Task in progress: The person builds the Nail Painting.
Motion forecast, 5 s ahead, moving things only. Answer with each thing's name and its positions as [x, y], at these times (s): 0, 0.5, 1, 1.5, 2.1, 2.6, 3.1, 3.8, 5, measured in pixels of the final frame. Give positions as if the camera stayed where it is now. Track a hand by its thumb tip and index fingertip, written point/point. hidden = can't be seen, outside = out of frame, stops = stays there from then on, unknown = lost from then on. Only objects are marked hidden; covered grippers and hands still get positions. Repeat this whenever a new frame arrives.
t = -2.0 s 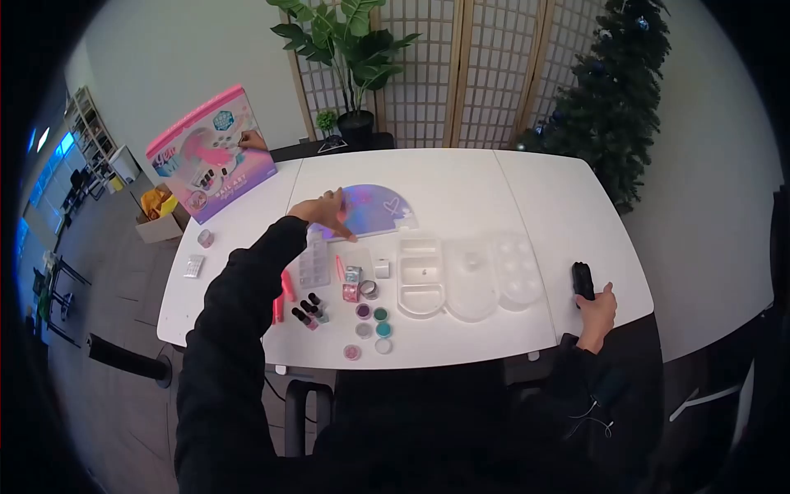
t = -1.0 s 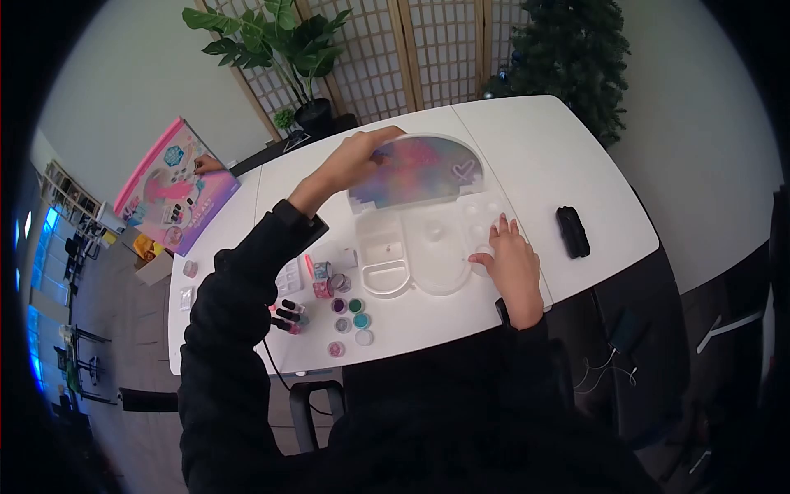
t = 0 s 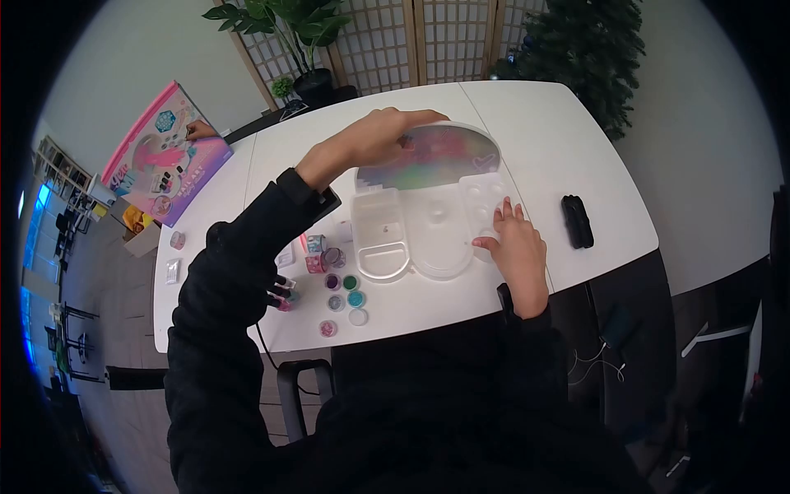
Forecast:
left hand: [405, 146]/[441, 120] [394, 160]/[439, 124] [362, 188]/[357, 178] [261, 180]/[267, 164] [311, 267]/[315, 240] [311, 265]/[316, 239] [305, 271]/[308, 239] [307, 270]/[309, 245] [308, 267]/[304, 263]

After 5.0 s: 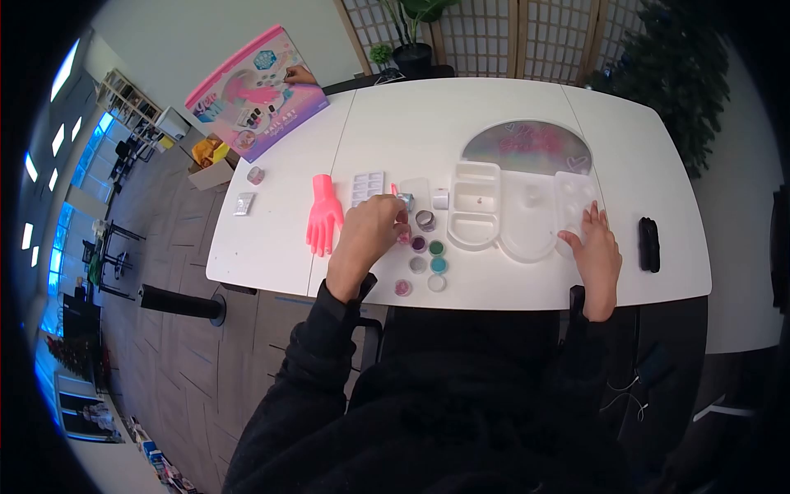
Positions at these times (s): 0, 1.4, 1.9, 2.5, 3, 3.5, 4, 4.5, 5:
pink practice hand: [325, 215] [316, 189] [532, 199] stops
clear case of nail tips: [368, 188] [368, 188] [368, 188] [368, 188] [368, 188] [368, 188] [367, 194] [368, 175] [478, 153]
left hand: [399, 224]/[395, 220] [339, 199]/[320, 171] [550, 221]/[546, 173] [557, 208]/[542, 175] [562, 203]/[543, 177] [538, 199]/[541, 165] [384, 180]/[371, 164] [374, 155]/[373, 142] [463, 127]/[469, 120]

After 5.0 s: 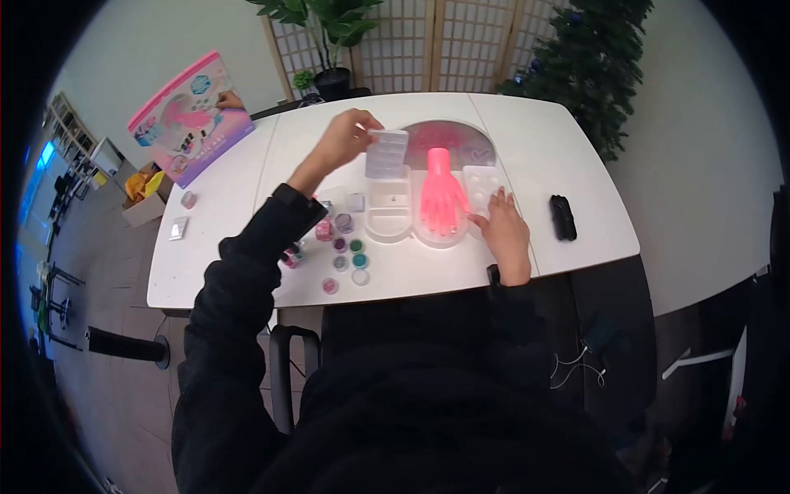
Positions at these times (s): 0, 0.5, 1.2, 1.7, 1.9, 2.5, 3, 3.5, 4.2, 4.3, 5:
small pink stick: hidden hidden [316, 204] [379, 159] [391, 171] hidden hidden hidden hidden hidden hidden
small jar of blue decorations: [325, 210] [325, 210] [325, 210] [325, 210] [325, 210] [325, 210] hidden hidden [321, 225] [320, 220] [313, 216]
left hand: [373, 134]/[378, 129] [375, 144]/[371, 135] [313, 204]/[304, 202] [385, 163]/[386, 159] [393, 166]/[396, 162] [368, 164]/[370, 161] [326, 217]/[332, 208] [328, 243]/[337, 221] [320, 235]/[329, 217] [319, 231]/[328, 213] [320, 231]/[319, 213]

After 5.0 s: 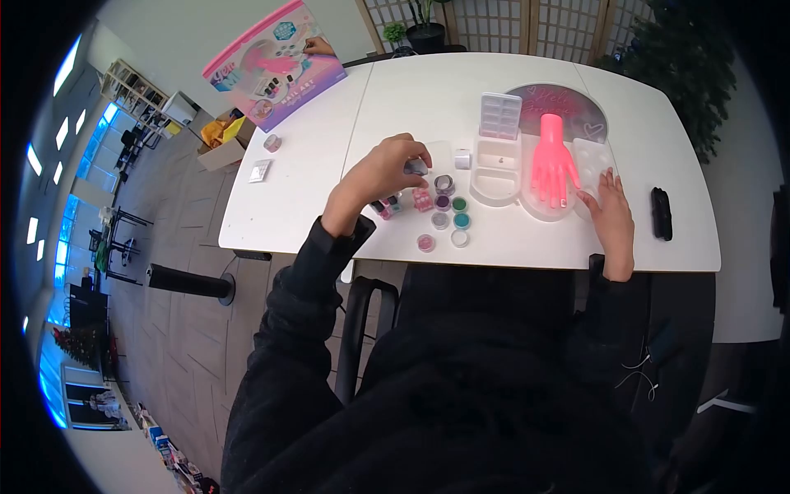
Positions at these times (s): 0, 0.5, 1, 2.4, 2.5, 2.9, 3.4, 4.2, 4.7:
small jar of blue decorations: [416, 167] [489, 153] [493, 160] hidden hidden hidden [491, 164] stops
small jar of purple decorations: [444, 184] hidden hidden [510, 152] [508, 158] [507, 162] stops
small jar of pink decorations: [422, 200] hidden hidden hidden hidden hidden hidden [484, 139] [496, 149]
left hand: [423, 183]/[424, 165] [489, 158]/[492, 137] [485, 156]/[491, 146] [504, 152]/[511, 142] [501, 155]/[506, 146] [488, 161]/[495, 154] [426, 192]/[429, 180] [481, 145]/[490, 129] [491, 149]/[493, 140]

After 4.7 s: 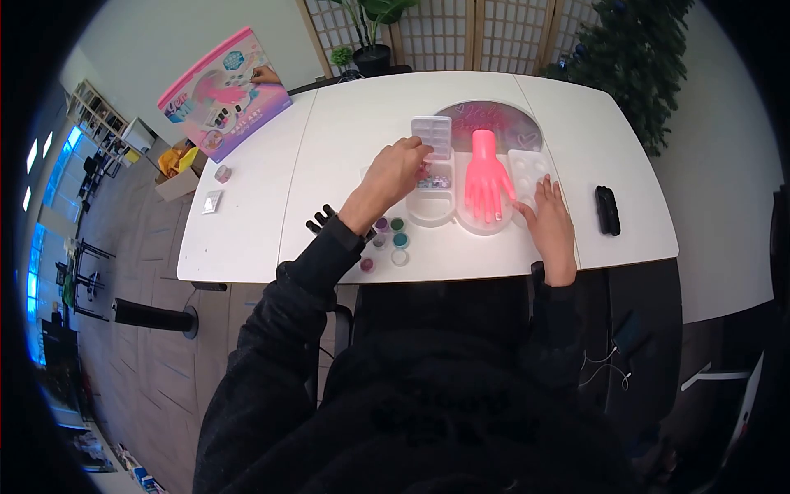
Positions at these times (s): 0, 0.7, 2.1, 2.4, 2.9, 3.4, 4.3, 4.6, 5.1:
left hand: [424, 168]/[426, 159] [422, 170]/[433, 158] [426, 170]/[431, 157] [423, 174]/[429, 159] [420, 167]/[421, 160] [411, 168]/[421, 163] [418, 172]/[424, 172] [420, 169]/[422, 168] [417, 183]/[420, 186]

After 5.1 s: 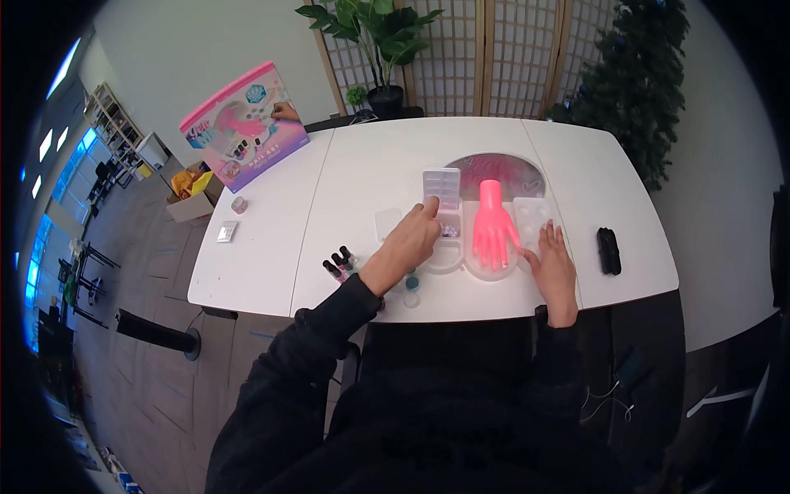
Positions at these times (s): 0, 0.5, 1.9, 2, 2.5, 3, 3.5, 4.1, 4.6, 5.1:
small white container: hidden [412, 225] [449, 215] [449, 217] hidden hidden hidden [449, 221] stops
pink glitter pot: [379, 305] [379, 305] [379, 305] [379, 305] [379, 305] [379, 305] [379, 305] [379, 305] [388, 300] [396, 294]
left hand: [429, 229]/[432, 232] [405, 207]/[411, 202] [444, 217]/[448, 204] [445, 218]/[448, 208] [444, 220]/[442, 218] [441, 225]/[444, 223] [440, 224]/[441, 227] [395, 245]/[398, 227] [389, 302]/[384, 262] [398, 281]/[390, 251]

